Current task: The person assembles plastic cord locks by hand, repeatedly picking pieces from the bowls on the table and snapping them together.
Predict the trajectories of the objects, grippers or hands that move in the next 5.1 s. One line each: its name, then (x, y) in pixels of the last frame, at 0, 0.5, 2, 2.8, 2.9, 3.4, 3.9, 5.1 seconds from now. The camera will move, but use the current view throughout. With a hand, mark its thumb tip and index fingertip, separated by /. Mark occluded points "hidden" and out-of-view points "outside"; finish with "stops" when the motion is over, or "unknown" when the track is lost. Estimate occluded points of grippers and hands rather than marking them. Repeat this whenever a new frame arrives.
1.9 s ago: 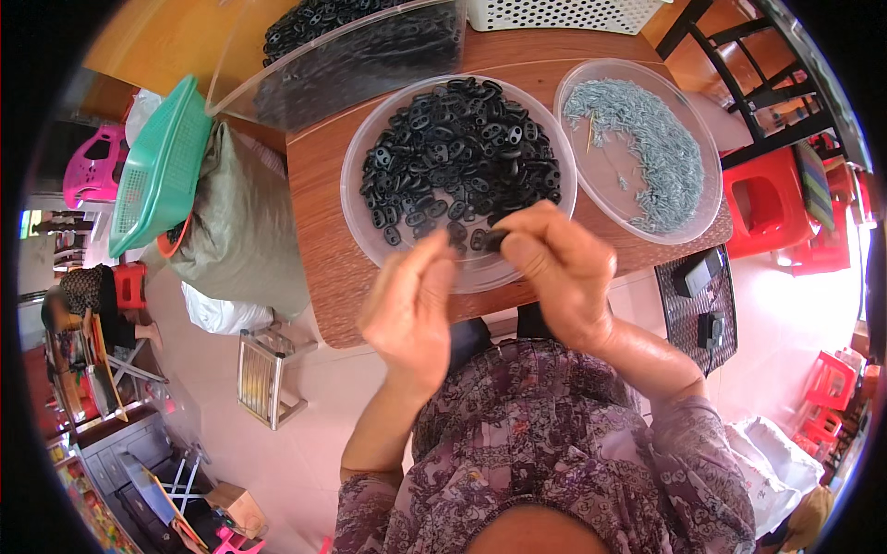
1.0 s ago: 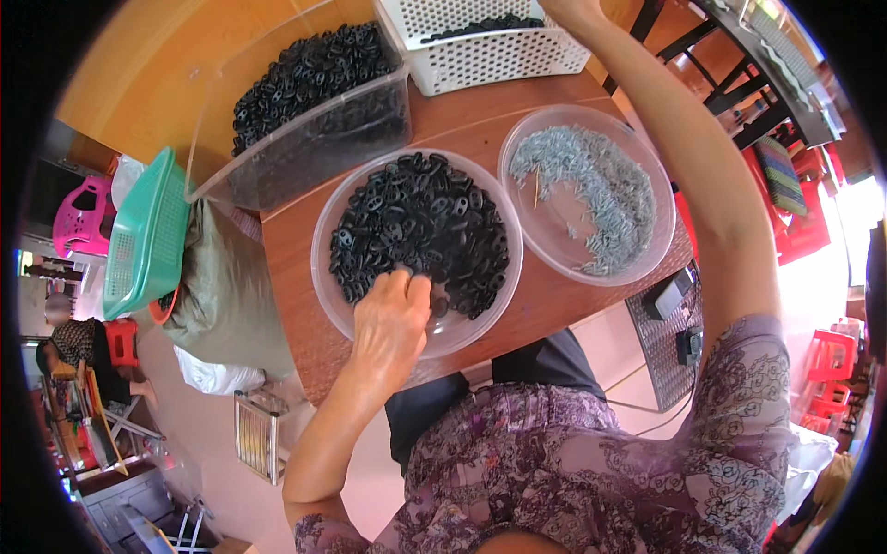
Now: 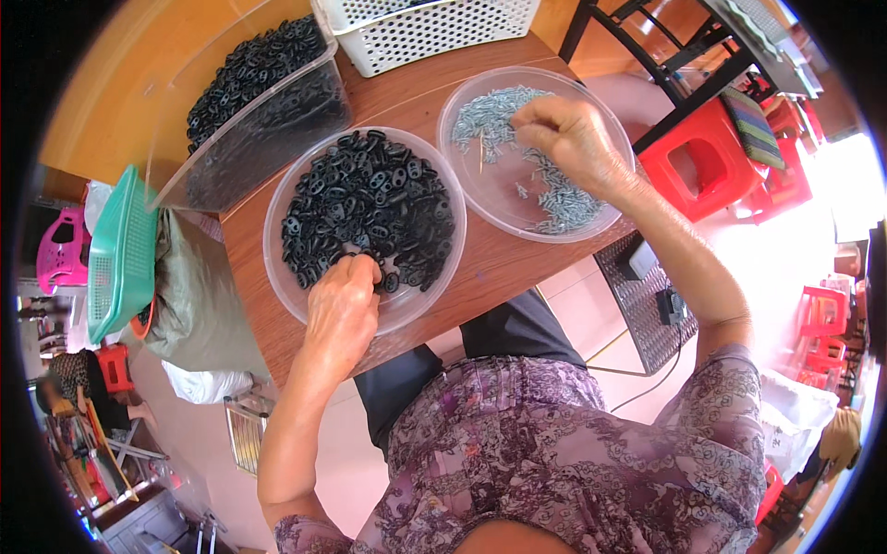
black oval cord lock piece: hidden hidden (347, 268) (365, 262) (367, 262) (355, 275) stops
left hand: (369, 297)/(370, 282) (361, 305)/(359, 287) (340, 264)/(339, 246) (357, 264)/(351, 258) (359, 264)/(355, 258) (350, 272)/(345, 259) (348, 269)/(353, 268) (361, 282)/(347, 264)
right hand: (527, 130)/(524, 121) (525, 180)/(521, 166) (391, 275)/(387, 266) (386, 260)/(375, 253) (389, 262)/(375, 256) (386, 265)/(382, 255) (386, 270)/(383, 263) (377, 278)/(376, 266)

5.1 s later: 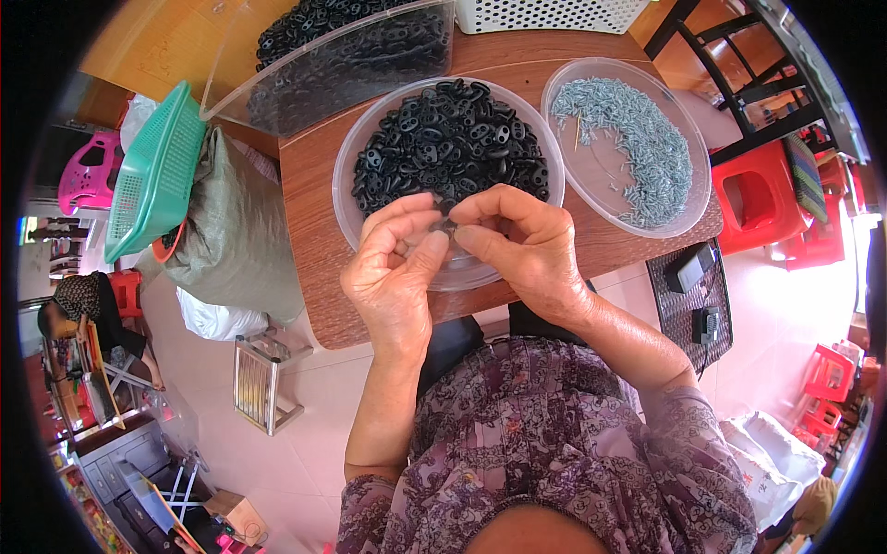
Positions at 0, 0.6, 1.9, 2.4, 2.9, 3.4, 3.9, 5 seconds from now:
black oval cord lock piece: (442, 227) (444, 236) (434, 233) (434, 237) (423, 217) (409, 225) stops
black oval cord lock shell: hidden hidden hidden hidden hidden (454, 228) (451, 229) (434, 231)
small metal spring: (452, 227) (453, 234) (442, 232) (442, 233) (431, 211) (418, 220) (414, 223) hidden
left hand: (443, 233)/(432, 211) (447, 240)/(445, 226) (434, 237)/(435, 224) (436, 239)/(434, 226) (424, 221)/(427, 204) (407, 225)/(407, 213) (408, 229)/(406, 217) (403, 230)/(398, 218)
right hand: (463, 232)/(464, 218) (467, 239)/(459, 212) (457, 241)/(450, 222) (457, 238)/(455, 239) (446, 209)/(449, 213) (484, 239)/(484, 229) (473, 238)/(476, 222) (439, 242)/(442, 223)

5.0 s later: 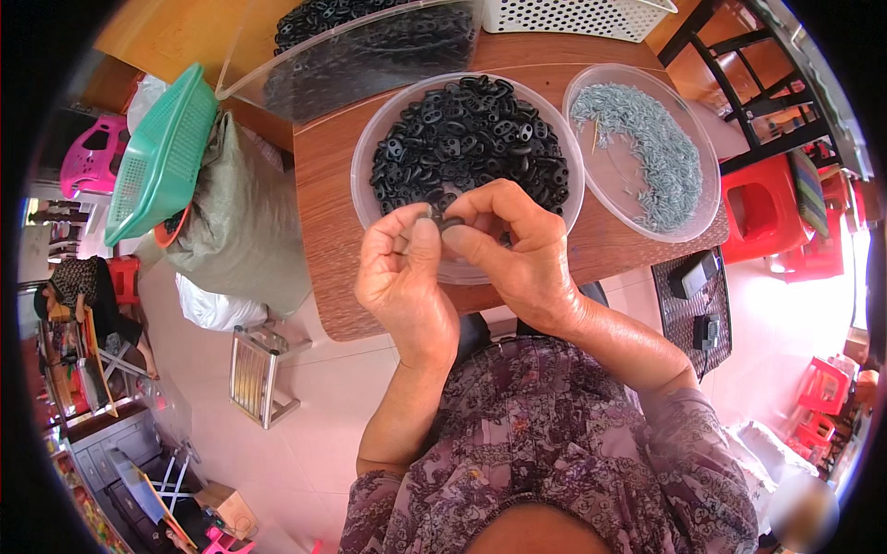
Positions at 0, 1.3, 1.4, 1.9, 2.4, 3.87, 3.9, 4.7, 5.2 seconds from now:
black oval cord lock piece: (431, 217) (447, 249) (446, 249) (445, 247) (445, 243) (445, 235) (445, 235) (446, 244) (442, 246)
black oval cord lock shell: (452, 224) (454, 225) (453, 226) (452, 228) (450, 232) (449, 228) (450, 228) (449, 237) (444, 241)
left hand: (422, 222)/(416, 209) (441, 250)/(427, 230) (439, 250)/(424, 230) (437, 248)/(424, 228) (443, 246)/(427, 225) (438, 239)/(431, 211) (437, 239)/(430, 210) (434, 248)/(426, 220) (430, 253)/(418, 220)
right hand: (457, 235)/(461, 216) (466, 215)/(453, 210) (464, 218)/(452, 212) (462, 221)/(450, 217) (463, 225)/(453, 221) (463, 251)/(454, 219) (463, 253)/(454, 218) stops

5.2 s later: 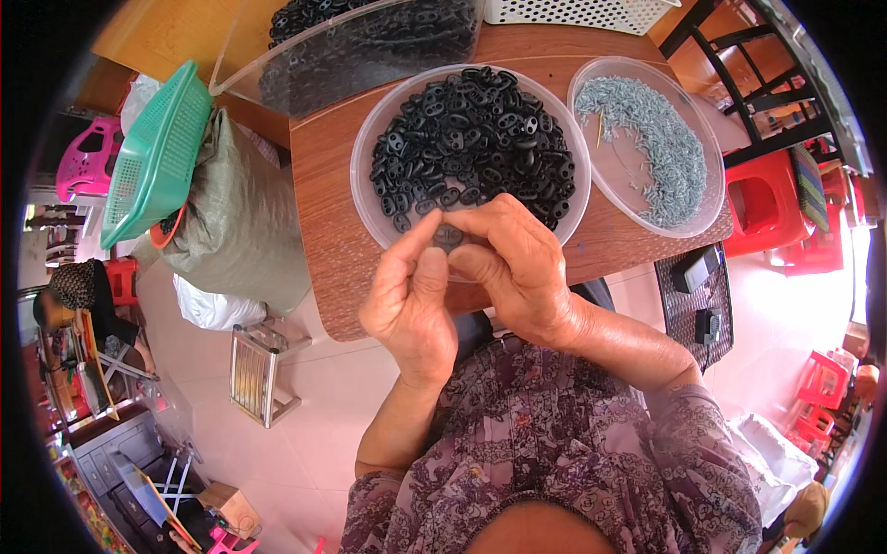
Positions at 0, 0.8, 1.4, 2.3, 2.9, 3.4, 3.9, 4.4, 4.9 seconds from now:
black oval cord lock piece: (446, 242) (449, 258) (464, 219) hidden hidden hidden hidden hidden hidden
black oval cord lock shell: (448, 237) (452, 254) (465, 217) hidden hidden hidden hidden hidden hidden
left hand: (434, 249)/(421, 215) (439, 270)/(431, 240) (449, 232)/(440, 205) (468, 234)/(466, 212) (462, 232)/(461, 215) (470, 227)/(469, 201) (447, 229)/(456, 206) (461, 212)/(462, 201) (465, 212)/(466, 204)
right hand: (462, 254)/(460, 219) (461, 263)/(462, 234) (482, 232)/(481, 209) outside outside (491, 206)/(486, 194) (490, 212)/(483, 199) (488, 202)/(487, 209) (479, 213)/(478, 219)

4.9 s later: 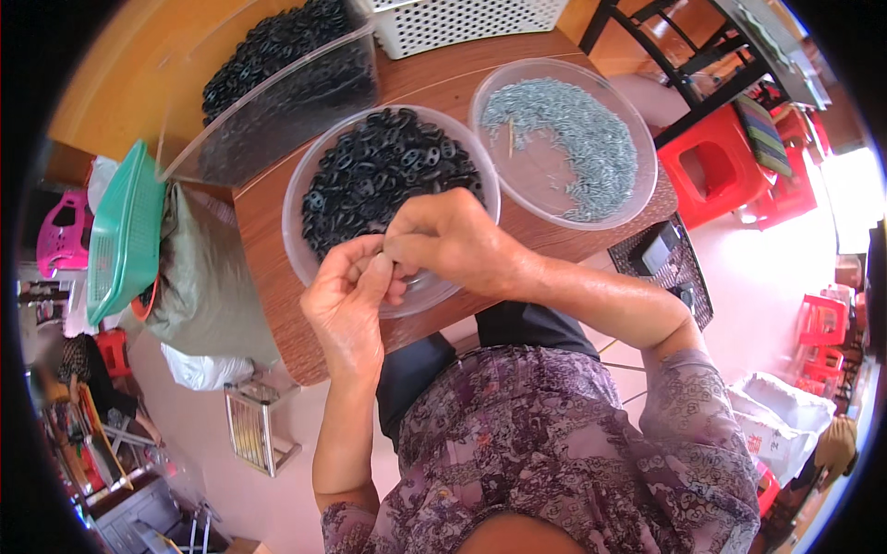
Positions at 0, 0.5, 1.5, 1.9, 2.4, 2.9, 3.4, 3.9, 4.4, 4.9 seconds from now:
black oval cord lock piece: (384, 253) (381, 260) (388, 257) (391, 253) (388, 236) (367, 240) (377, 253) (377, 258) (380, 261) (372, 255)
left hand: (384, 252)/(386, 243) (380, 256)/(381, 255) (387, 256)/(388, 253) (388, 251)/(391, 248) (385, 237)/(387, 236) (362, 243)/(365, 239) (371, 256)/(374, 250) (376, 260)/(379, 253) (381, 264)/(383, 254) (371, 256)/(375, 254)
right hand: (396, 251)/(400, 255) (527, 155)/(524, 148) (502, 157)/(501, 154) (507, 152)/(509, 150) (413, 254)/(416, 247) (407, 270)/(399, 260) (403, 247)/(403, 246) (399, 248)/(402, 253) (394, 251)/(403, 255) (383, 250)/(388, 249)

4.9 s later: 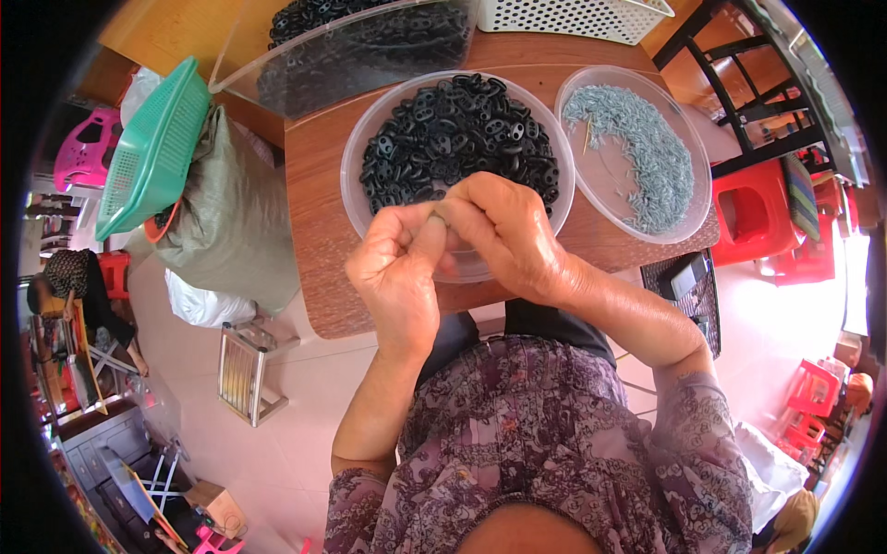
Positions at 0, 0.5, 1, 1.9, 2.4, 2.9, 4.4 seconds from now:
black oval cord lock piece: (438, 215) (417, 210) (420, 217) (434, 238) (437, 237) (433, 234) (443, 230)
small metal spring: (441, 212) (427, 207) (427, 211) (438, 230) (441, 232) hidden hidden
left hand: (437, 216)/(441, 215) (409, 209)/(416, 205) (411, 215)/(414, 202) (424, 237)/(422, 221) (431, 236)/(427, 223) (430, 235)/(416, 216) (427, 233)/(425, 201)
right hand: (451, 213)/(455, 212) (481, 239)/(484, 231) (465, 218)/(455, 212) (460, 215)/(448, 204) (461, 216)/(449, 206) (457, 219)/(448, 208) (460, 250)/(454, 211)

